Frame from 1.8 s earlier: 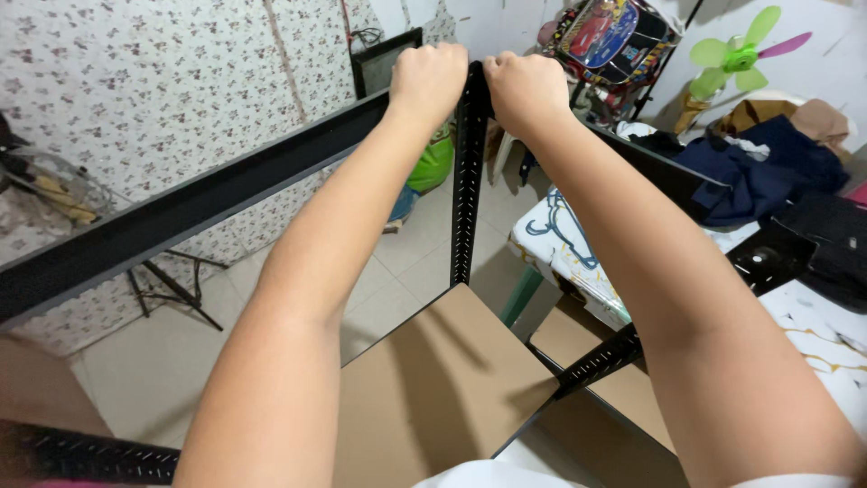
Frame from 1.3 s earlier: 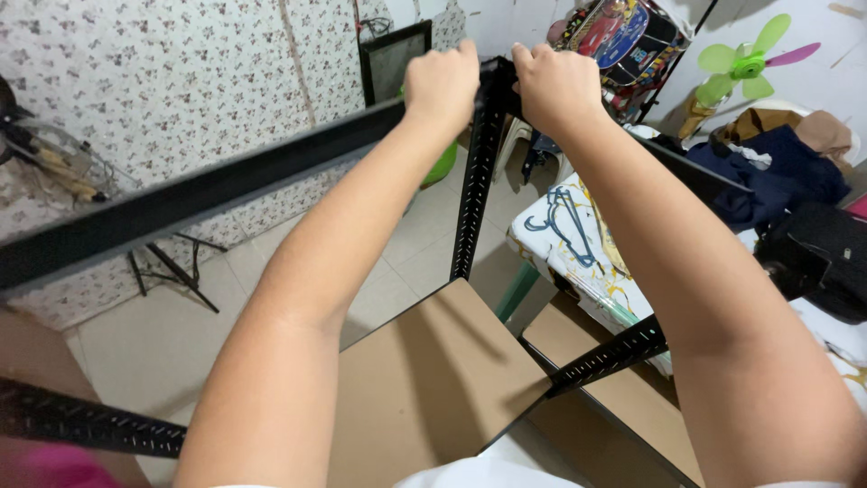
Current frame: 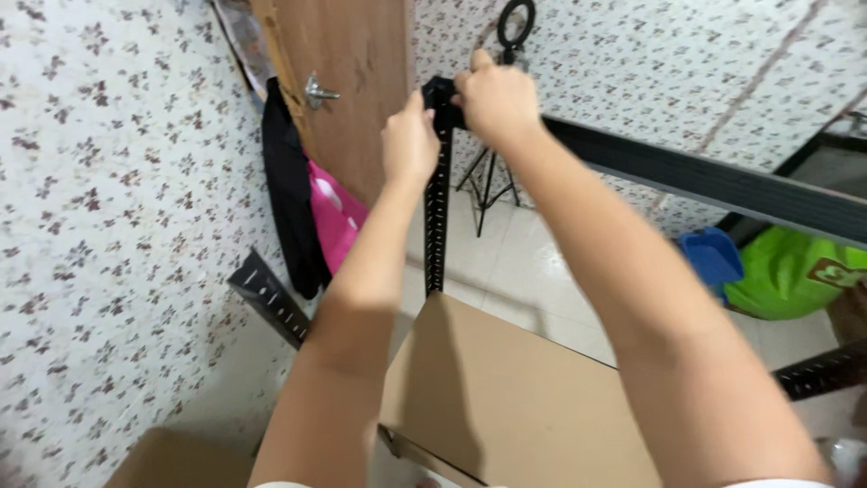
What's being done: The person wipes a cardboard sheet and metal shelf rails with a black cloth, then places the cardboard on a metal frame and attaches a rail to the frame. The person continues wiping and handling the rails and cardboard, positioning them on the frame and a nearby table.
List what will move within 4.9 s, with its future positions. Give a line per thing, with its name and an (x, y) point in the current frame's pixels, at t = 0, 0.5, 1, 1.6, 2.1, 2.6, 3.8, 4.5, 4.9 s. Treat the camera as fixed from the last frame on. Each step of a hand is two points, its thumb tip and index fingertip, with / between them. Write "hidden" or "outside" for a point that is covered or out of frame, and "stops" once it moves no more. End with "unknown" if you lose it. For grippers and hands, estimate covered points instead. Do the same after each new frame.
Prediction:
long black metal shelf rail: (704, 179) (594, 63) (696, 204) outside outside outside outside outside outside
left hand: (432, 112)/(426, 93) (419, 96)/(400, 73) (616, 127)/(634, 138) outside outside outside outside outside outside
right hand: (458, 103)/(471, 90) (490, 69)/(505, 70) unknown

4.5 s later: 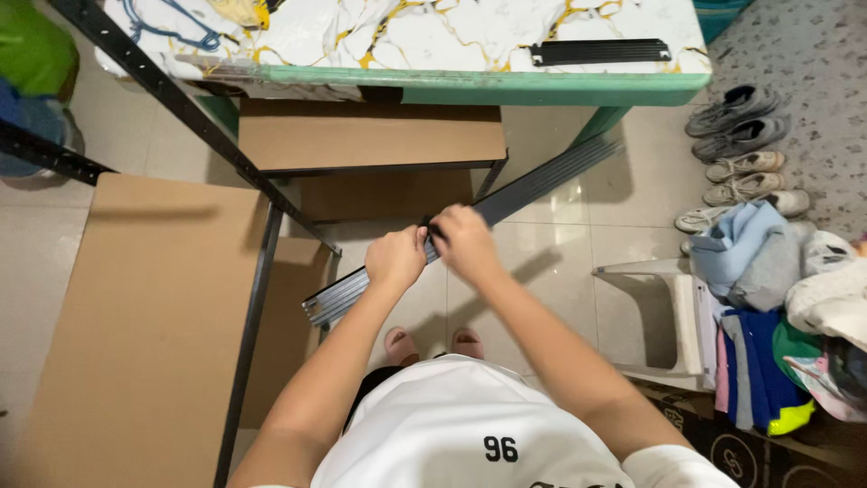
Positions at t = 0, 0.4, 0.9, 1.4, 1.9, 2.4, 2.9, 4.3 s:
long black metal shelf rail: (454, 230) (454, 206) (456, 209) (444, 222) (390, 245) (381, 235) (359, 239) (396, 207)
black cloth: (435, 230) (442, 217) (467, 203) (506, 187) (443, 214) (415, 211) (394, 220) (508, 176)
left hand: (424, 228)/(415, 243) (417, 220)/(408, 230) (410, 220)/(403, 232) (386, 229)/(374, 239) (394, 221)/(385, 231) (384, 214)/(376, 226) (375, 212)/(367, 223) (414, 180)/(411, 198)
right hand: (450, 229)/(453, 218) (455, 218)/(457, 211) (478, 201)/(482, 189) (503, 178)/(513, 165) (456, 231)/(431, 216) (434, 209)/(432, 198) (423, 215)/(419, 209) (517, 176)/(518, 161)

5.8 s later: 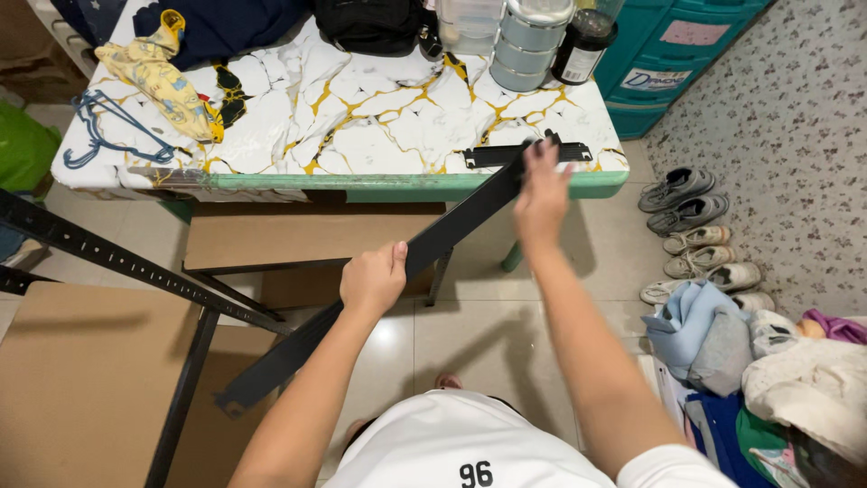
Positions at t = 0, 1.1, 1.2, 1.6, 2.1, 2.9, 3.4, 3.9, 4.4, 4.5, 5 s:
long black metal shelf rail: (396, 266) (390, 254) (396, 198) (389, 155) (411, 181) (467, 146) (516, 140) (523, 137) (540, 127) (542, 128) (543, 135)
black cloth: (534, 156) (594, 140) (585, 138) (470, 184) (484, 205) (517, 157) (546, 157) (552, 156) (566, 145) (565, 146) (605, 136)
left hand: (402, 245)/(397, 259) (382, 236)/(381, 244) (382, 210)/(379, 217) (413, 169)/(417, 175) (426, 184)/(430, 190) (467, 172)/(471, 173) (488, 171)/(492, 141) (508, 169)/(514, 143) (521, 165)/(525, 136) (521, 167)/(524, 136) (515, 167)/(514, 141)
right hand: (525, 185)/(523, 152) (589, 156)/(591, 125) (579, 152)/(582, 129) (477, 203)/(479, 174) (504, 228)/(496, 194) (510, 165)/(512, 152) (541, 164)/(542, 156) (548, 163)/(549, 153) (558, 152)/(559, 141) (560, 151)/(559, 141) (605, 136)/(606, 132)

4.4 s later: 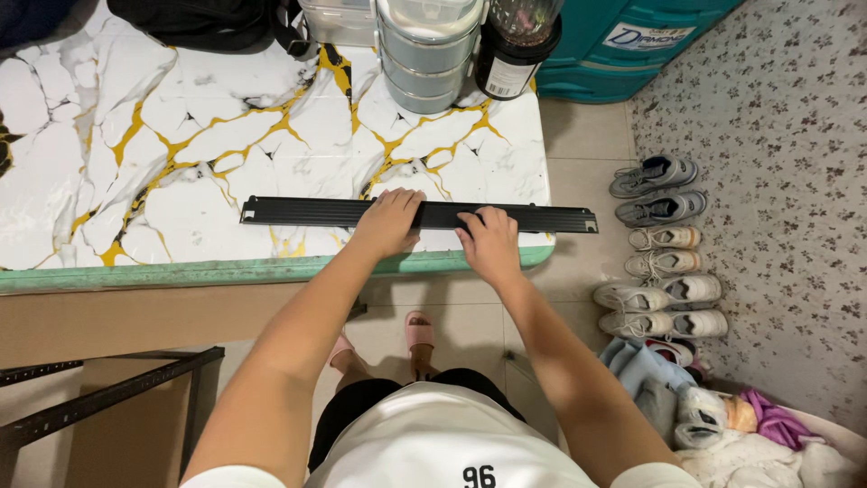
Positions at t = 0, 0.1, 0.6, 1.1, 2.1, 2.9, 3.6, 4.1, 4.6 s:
long black metal shelf rail: (420, 214) (423, 215) (426, 223) (424, 217) (419, 215) (420, 208) (397, 205) hidden hidden
black cloth: (469, 224) (468, 224) (524, 212) (459, 204) (572, 207) (533, 172) (281, 325) outside outside
left hand: (413, 238)/(419, 196) (413, 239)/(418, 195) (407, 237)/(407, 199) (406, 225)/(413, 213) (398, 229)/(415, 209) (403, 220)/(416, 197) (235, 404)/(231, 394) outside outside
right hand: (456, 233)/(459, 216) (460, 231)/(460, 215) (523, 214)/(527, 205) (456, 212)/(453, 195) (556, 206)/(577, 200) (532, 184)/(537, 174) (272, 324)/(265, 317) outside outside

